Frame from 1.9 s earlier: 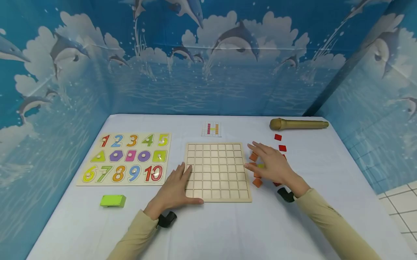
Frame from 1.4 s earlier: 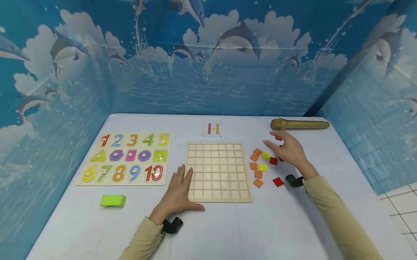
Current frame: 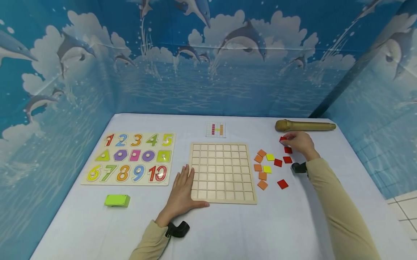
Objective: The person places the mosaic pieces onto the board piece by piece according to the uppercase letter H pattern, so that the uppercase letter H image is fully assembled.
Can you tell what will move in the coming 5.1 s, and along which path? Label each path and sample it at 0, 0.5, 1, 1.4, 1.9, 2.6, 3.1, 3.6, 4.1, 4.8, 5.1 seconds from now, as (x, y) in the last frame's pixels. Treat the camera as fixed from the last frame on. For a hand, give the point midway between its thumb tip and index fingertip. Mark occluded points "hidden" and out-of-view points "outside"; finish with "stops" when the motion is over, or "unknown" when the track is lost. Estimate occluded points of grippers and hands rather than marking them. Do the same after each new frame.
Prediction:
red square mosaic tile: (283, 139) (282, 141) (258, 140) (229, 143) (213, 150) (212, 153) stops
right hand: (290, 142) (290, 142) (265, 142) (237, 145) (221, 151) (218, 153) (219, 153) (220, 153) (220, 154) (248, 139) (266, 134)

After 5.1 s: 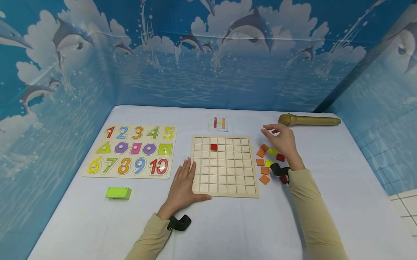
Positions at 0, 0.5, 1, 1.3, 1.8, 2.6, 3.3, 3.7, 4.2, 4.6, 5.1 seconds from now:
red square mosaic tile: (291, 145) (291, 145) (291, 145) (291, 144) (291, 144) (291, 145) (281, 141) (258, 140) (233, 144) (220, 149) (214, 154)
right hand: (269, 129) (293, 131) (294, 139) (294, 143) (296, 146) (297, 146) (286, 142) (266, 141) (241, 144) (228, 149) (222, 153)

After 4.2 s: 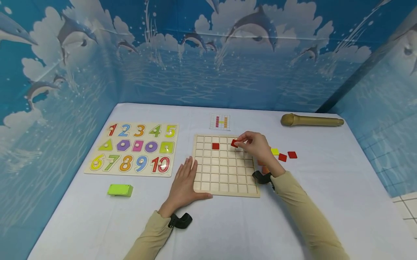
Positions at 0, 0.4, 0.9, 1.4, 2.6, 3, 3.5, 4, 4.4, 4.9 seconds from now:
red square mosaic tile: (235, 143) (222, 148) (216, 153) stops
right hand: (243, 143) (230, 148) (224, 152) (223, 152) (223, 153) (232, 148) (265, 138) (284, 144) (286, 152) (287, 157)

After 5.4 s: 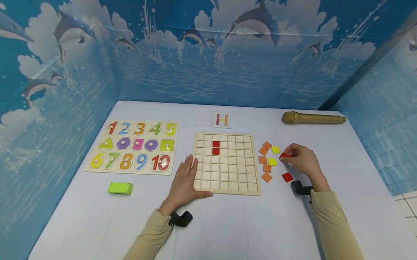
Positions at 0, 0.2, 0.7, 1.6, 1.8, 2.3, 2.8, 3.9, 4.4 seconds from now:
red square mosaic tile: (283, 155) (282, 155) (258, 147) (221, 155) (218, 157) (216, 156) stops
right hand: (289, 157) (288, 157) (267, 149) (229, 154) (226, 155) (224, 155) (224, 157) (231, 154) (255, 144)

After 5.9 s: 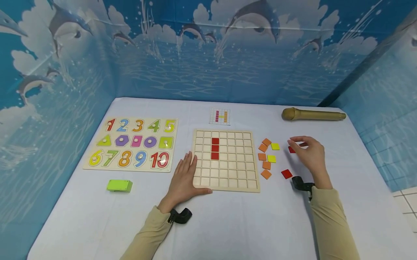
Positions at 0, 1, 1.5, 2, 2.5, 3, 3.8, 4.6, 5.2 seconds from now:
red square mosaic tile: (292, 149) (292, 151) (292, 152) (284, 151) (246, 151) (220, 159) (214, 164) stops
right hand: (298, 140) (299, 153) (299, 155) (291, 152) (255, 152) (229, 159) (221, 162) (223, 164) (236, 160)

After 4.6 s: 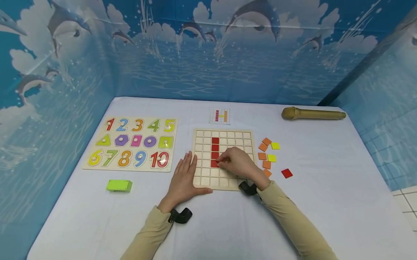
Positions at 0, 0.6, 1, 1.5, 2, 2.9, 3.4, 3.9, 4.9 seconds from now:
red square mosaic tile: (287, 173) (287, 173) (287, 173) (287, 173) (287, 172) (287, 173) (289, 175) (258, 169) (215, 171)
right hand: (224, 164) (236, 159) (267, 152) (289, 161) (293, 170) (295, 174) (295, 177) (268, 171) (222, 171)

